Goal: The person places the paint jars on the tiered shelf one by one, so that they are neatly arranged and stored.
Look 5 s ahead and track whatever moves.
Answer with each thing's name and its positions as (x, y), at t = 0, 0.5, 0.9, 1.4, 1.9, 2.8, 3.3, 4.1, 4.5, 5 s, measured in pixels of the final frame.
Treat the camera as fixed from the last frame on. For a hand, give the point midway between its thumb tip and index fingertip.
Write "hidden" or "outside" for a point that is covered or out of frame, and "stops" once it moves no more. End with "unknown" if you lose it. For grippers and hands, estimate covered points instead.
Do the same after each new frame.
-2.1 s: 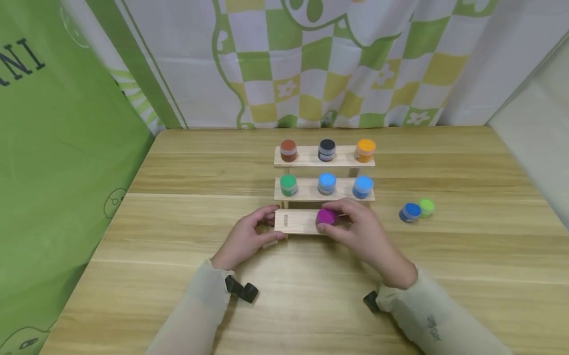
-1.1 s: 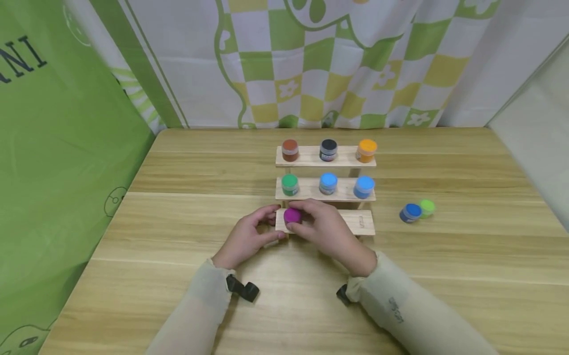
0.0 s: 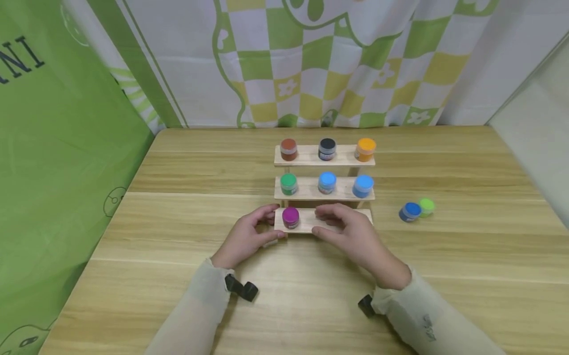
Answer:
lime green paint jar: (426, 207) (426, 207) (426, 207) (426, 207) (426, 207) (428, 206) (425, 200) (386, 208) (371, 212) (348, 213)
right hand: (318, 220) (344, 220) (368, 212) (408, 200) (431, 196) (430, 200) (425, 197) (388, 208) (374, 210) (352, 212)

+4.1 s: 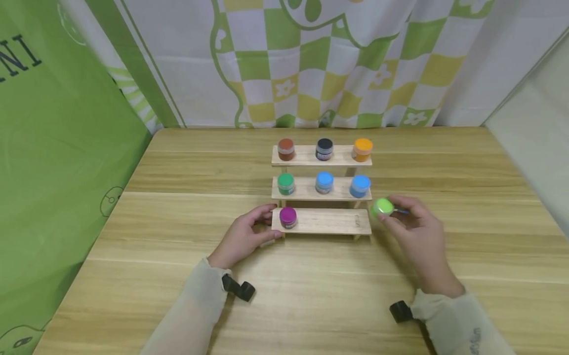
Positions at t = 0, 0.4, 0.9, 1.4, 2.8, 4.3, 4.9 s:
lime green paint jar: (382, 208) (367, 212) (345, 213) (329, 213) (324, 216) stops
right hand: (385, 207) (371, 210) (349, 212) (332, 212) (329, 217) (365, 210) (392, 205)

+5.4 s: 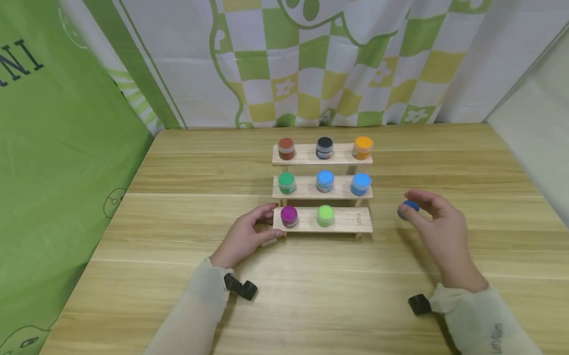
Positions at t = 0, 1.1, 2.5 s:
dark blue paint jar: (408, 209) (409, 209) (393, 210)
right hand: (405, 199) (408, 201) (395, 206)

